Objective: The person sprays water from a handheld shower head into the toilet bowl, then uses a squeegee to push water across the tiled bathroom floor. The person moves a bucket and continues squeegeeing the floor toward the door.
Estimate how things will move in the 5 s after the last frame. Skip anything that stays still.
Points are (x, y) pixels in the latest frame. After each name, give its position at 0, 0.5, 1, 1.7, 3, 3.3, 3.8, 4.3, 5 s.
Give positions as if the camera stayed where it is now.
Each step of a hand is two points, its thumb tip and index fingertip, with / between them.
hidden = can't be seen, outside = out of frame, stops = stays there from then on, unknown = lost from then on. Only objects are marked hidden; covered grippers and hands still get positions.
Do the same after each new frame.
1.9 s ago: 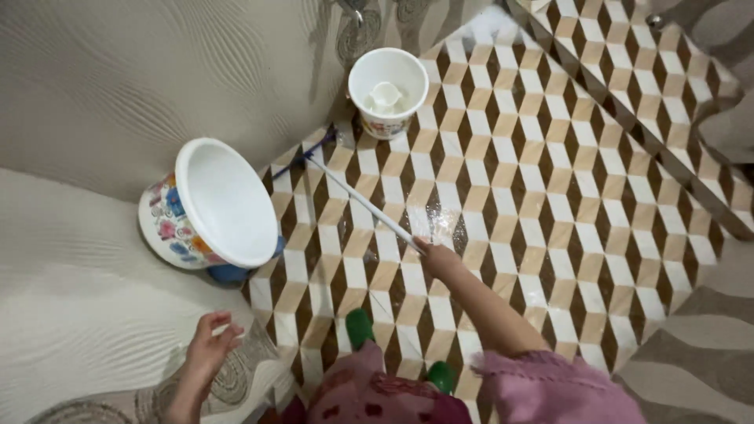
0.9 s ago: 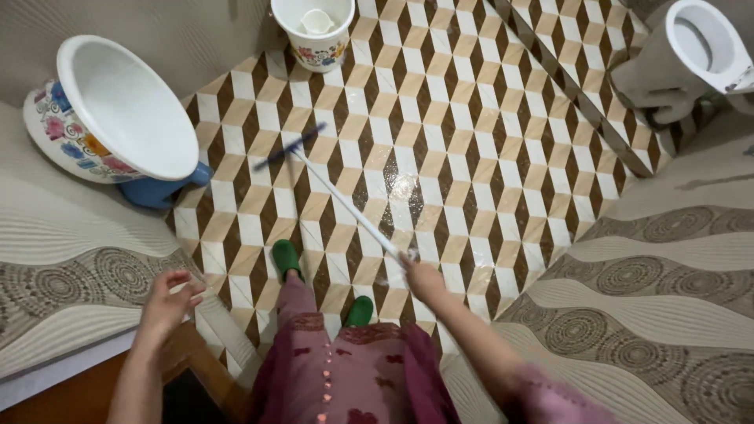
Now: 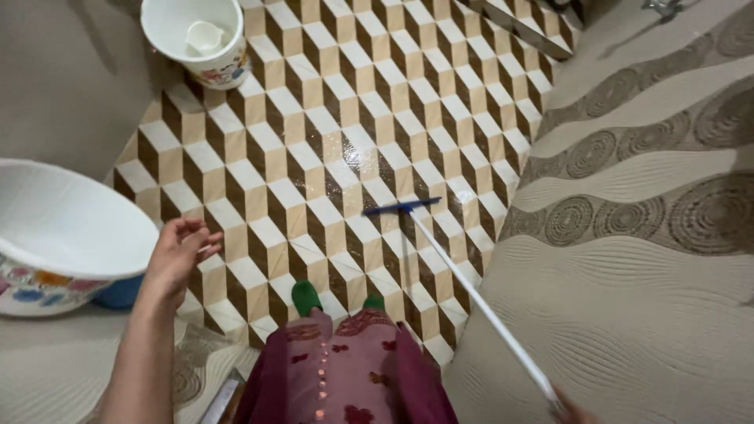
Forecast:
blue floor squeegee with white handle: (465, 284) (422, 184) (425, 247) (381, 111) (278, 117) (234, 214) (333, 72) outside outside
left hand: (203, 229)/(199, 224) (226, 214)/(231, 205) (255, 199)/(253, 187) (231, 151)/(212, 146) (178, 253)/(163, 275) (214, 265)/(203, 287) (303, 143)/(292, 157) (347, 68)/(333, 77) (251, 52)/(236, 67)
right hand: (550, 409)/(554, 378) (440, 266)/(448, 248) (484, 347)/(487, 328) (462, 178)/(447, 164) (354, 30)/(333, 44) (285, 148)/(270, 163) outside/(387, 4) outside outside

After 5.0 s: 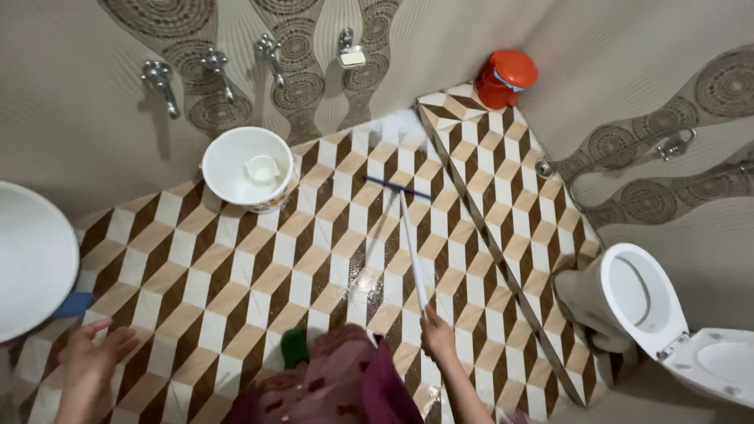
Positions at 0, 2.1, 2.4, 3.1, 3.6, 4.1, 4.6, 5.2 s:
blue floor squeegee with white handle: (411, 246) (359, 129) (367, 126) (366, 137) (363, 220) (353, 370) (323, 419) outside
right hand: (424, 316)/(426, 305) (298, 176)/(304, 172) (326, 172)/(323, 178) (339, 188)/(333, 194) (336, 295)/(335, 300) outside outside outside

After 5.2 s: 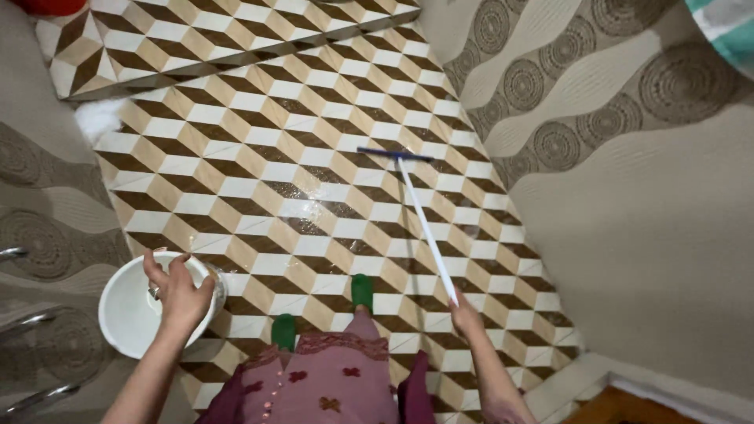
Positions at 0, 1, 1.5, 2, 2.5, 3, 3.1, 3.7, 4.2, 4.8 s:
blue floor squeegee with white handle: (424, 224) (315, 259) (512, 401) (536, 393) (402, 359) (391, 374) (399, 414) outside outside outside
left hand: (208, 278)/(186, 260) (194, 310)/(197, 288) (310, 308)/(310, 292) (325, 326)/(329, 308) (293, 299)/(300, 287) (253, 274)/(253, 256) (264, 280)/(266, 260) (280, 278)/(287, 261) (276, 283)/(283, 267) (224, 278)/(227, 270)
right hand: (449, 298)/(453, 288) (383, 339)/(382, 316) outside outside outside outside outside outside outside outside

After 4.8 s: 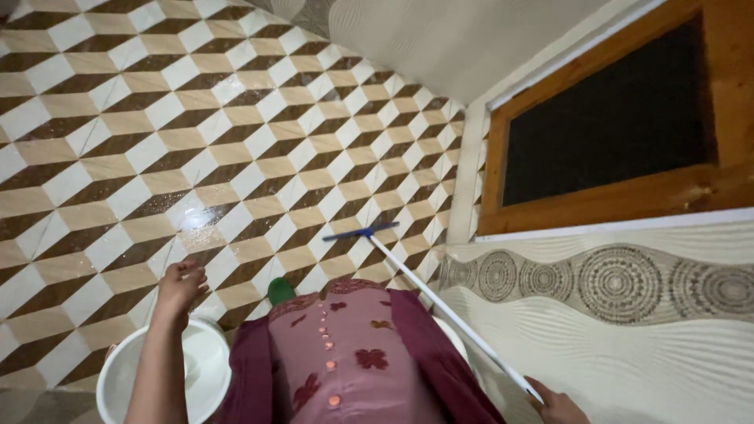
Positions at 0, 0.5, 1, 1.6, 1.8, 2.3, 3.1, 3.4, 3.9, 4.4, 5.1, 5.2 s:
blue floor squeegee with white handle: (434, 297) (409, 251) (424, 266) (419, 231) (424, 254) (416, 217) (416, 174) (418, 82) (466, 119) (451, 47) (435, 36) (427, 36)
left hand: (200, 268)/(195, 265) (253, 257)/(247, 250) (267, 274)/(263, 268) (283, 269)/(275, 260) (278, 269)/(271, 259) (269, 257)/(258, 250) (284, 212)/(280, 213) (318, 191)/(311, 191) (346, 145)/(338, 147) (331, 171)/(326, 173) (337, 83)/(333, 86) (335, 70)/(331, 76)
right hand: (527, 395)/(525, 375) (458, 338)/(456, 324) (475, 360)/(473, 342) (441, 297)/(441, 290) (452, 322)/(453, 313) (425, 287)/(430, 278) (442, 243)/(442, 235) (430, 142)/(428, 147) (530, 167)/(525, 157) (528, 58)/(522, 54) (537, 47)/(526, 33) unknown

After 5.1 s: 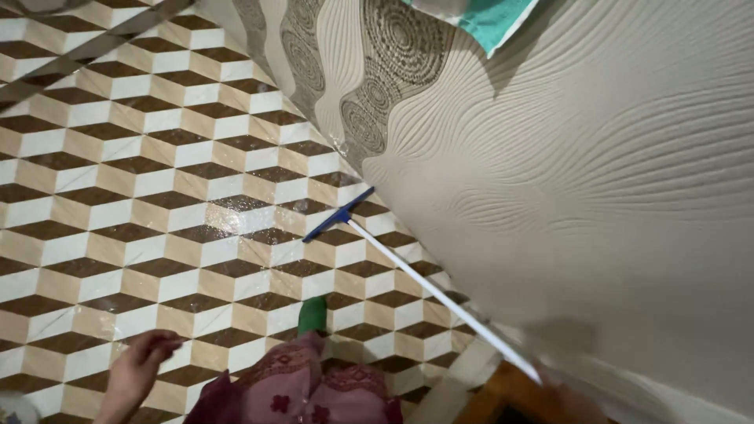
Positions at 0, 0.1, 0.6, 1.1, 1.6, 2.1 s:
blue floor squeegee with white handle: (424, 283) (416, 275) (381, 242) (341, 194) (382, 260) (417, 318)
left hand: (167, 345)/(172, 339) (164, 337)/(166, 332) (203, 412)/(200, 406) outside (286, 417)/(277, 403) outside

